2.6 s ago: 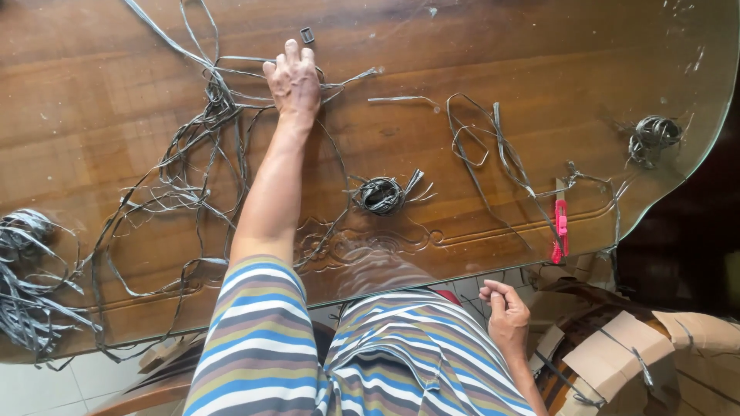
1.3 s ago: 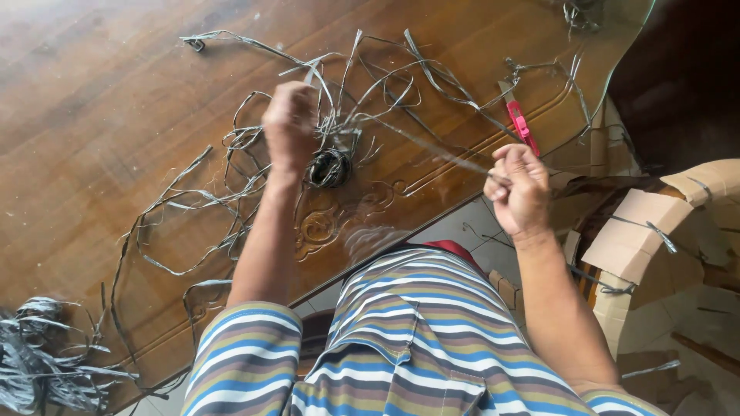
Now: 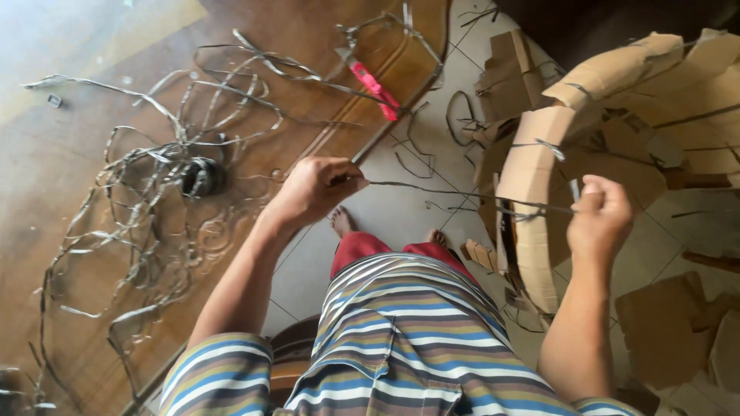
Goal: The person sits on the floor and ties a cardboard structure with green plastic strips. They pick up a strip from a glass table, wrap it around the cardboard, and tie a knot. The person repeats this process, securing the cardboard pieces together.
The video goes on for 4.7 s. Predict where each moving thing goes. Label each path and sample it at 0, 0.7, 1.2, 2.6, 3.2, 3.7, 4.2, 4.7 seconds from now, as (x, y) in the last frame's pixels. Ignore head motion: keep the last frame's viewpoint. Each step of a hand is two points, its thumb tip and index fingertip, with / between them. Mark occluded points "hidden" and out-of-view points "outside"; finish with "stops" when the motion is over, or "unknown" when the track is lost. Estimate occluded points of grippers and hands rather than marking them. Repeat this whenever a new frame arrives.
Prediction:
dark green plastic strip: (465, 194) (607, 299) (603, 326) outside (684, 350) (553, 276) (523, 271) (515, 271)
left hand: (367, 184)/(362, 186) (545, 279)/(536, 285) (611, 332)/(607, 323) outside (613, 346)/(582, 342) (517, 288)/(516, 291) (495, 284)/(499, 280) (491, 280)/(494, 278)
right hand: (596, 188)/(588, 179) (697, 322)/(665, 329) (624, 344)/(605, 330) outside (700, 354)/(692, 353) (563, 279)/(559, 277) (527, 271)/(522, 268) (517, 275)/(512, 270)

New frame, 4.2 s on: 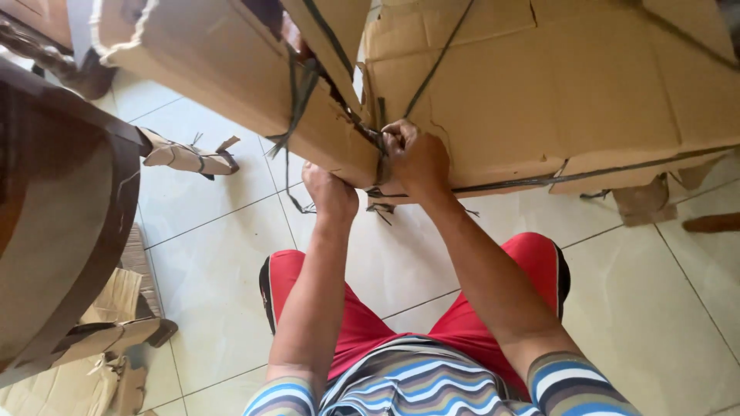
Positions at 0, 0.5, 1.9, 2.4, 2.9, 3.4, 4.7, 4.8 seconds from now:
dark green plastic strip: (383, 139) (367, 129) (397, 165) (346, 197) (359, 215) (360, 226) (357, 223) (354, 218)
left hand: (328, 149)/(335, 138) (321, 134)/(329, 134) (301, 167)/(308, 168) (317, 208)/(325, 227) (335, 243)/(352, 244) (361, 197)/(368, 201) (344, 193)/(352, 193) (341, 192)/(349, 193)
right hand: (387, 138)/(385, 135) (366, 134)/(364, 128) (400, 181)/(391, 190) (357, 209)/(343, 209) (354, 225)/(349, 246) (363, 248)/(361, 266) (368, 226)/(362, 237) (375, 230)/(365, 221)

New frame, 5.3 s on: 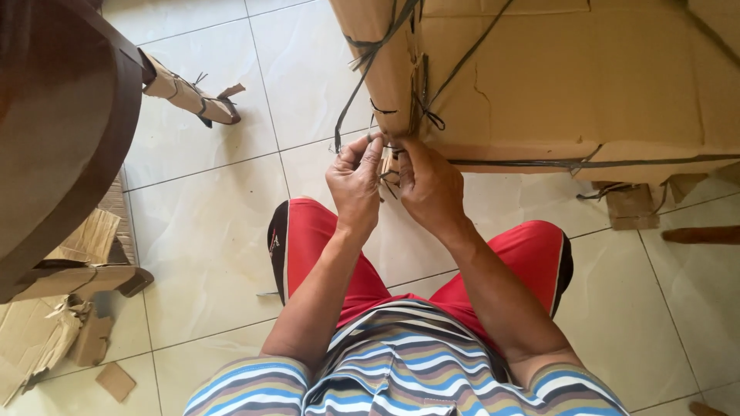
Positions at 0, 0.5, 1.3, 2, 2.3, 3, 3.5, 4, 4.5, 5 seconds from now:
dark green plastic strip: (387, 143) (396, 142) (392, 126) (408, 139) (414, 137) (397, 138) (388, 136) (381, 137) (385, 138) (388, 139)
left hand: (381, 138)/(380, 132) (389, 148)/(388, 141) (345, 99)/(351, 125) (400, 128)/(394, 137) (393, 130)/(391, 135) (387, 131)/(387, 133) (387, 154)/(391, 151) (370, 146)/(371, 133) (381, 161)/(372, 140) (384, 162)/(376, 145)
right hand: (406, 155)/(395, 140) (421, 133)/(413, 130) (418, 128)/(419, 133) (452, 182)/(449, 195) (458, 202)/(464, 189) (408, 159)/(396, 154) (382, 160)/(368, 129) (395, 159)/(382, 130) (388, 147)/(385, 138) (390, 146)/(386, 144)

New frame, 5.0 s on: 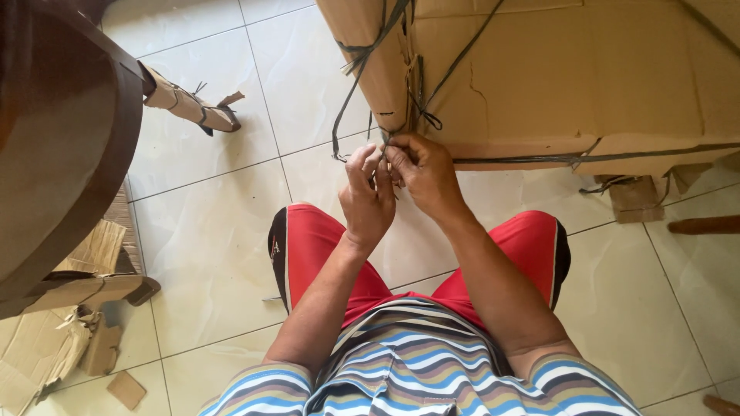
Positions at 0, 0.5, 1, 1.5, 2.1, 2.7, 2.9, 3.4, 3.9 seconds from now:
dark green plastic strip: (386, 141) (393, 133) (394, 133) (387, 67) stops
left hand: (383, 164)/(374, 148) (366, 142)/(366, 143) (346, 115)/(353, 136) (404, 133)/(383, 113) (396, 73)/(384, 65) (402, 60)/(379, 37) (388, 132)/(343, 88) (331, 203)/(316, 200) (323, 199)/(315, 205)
right hand: (388, 149)/(385, 146) (449, 97)/(442, 105) (459, 95)/(451, 100) (542, 122)/(570, 101) (530, 84)/(543, 66) (509, 111)/(521, 86) (527, 191)/(532, 175) (530, 223)/(532, 213) (531, 222)/(533, 222)

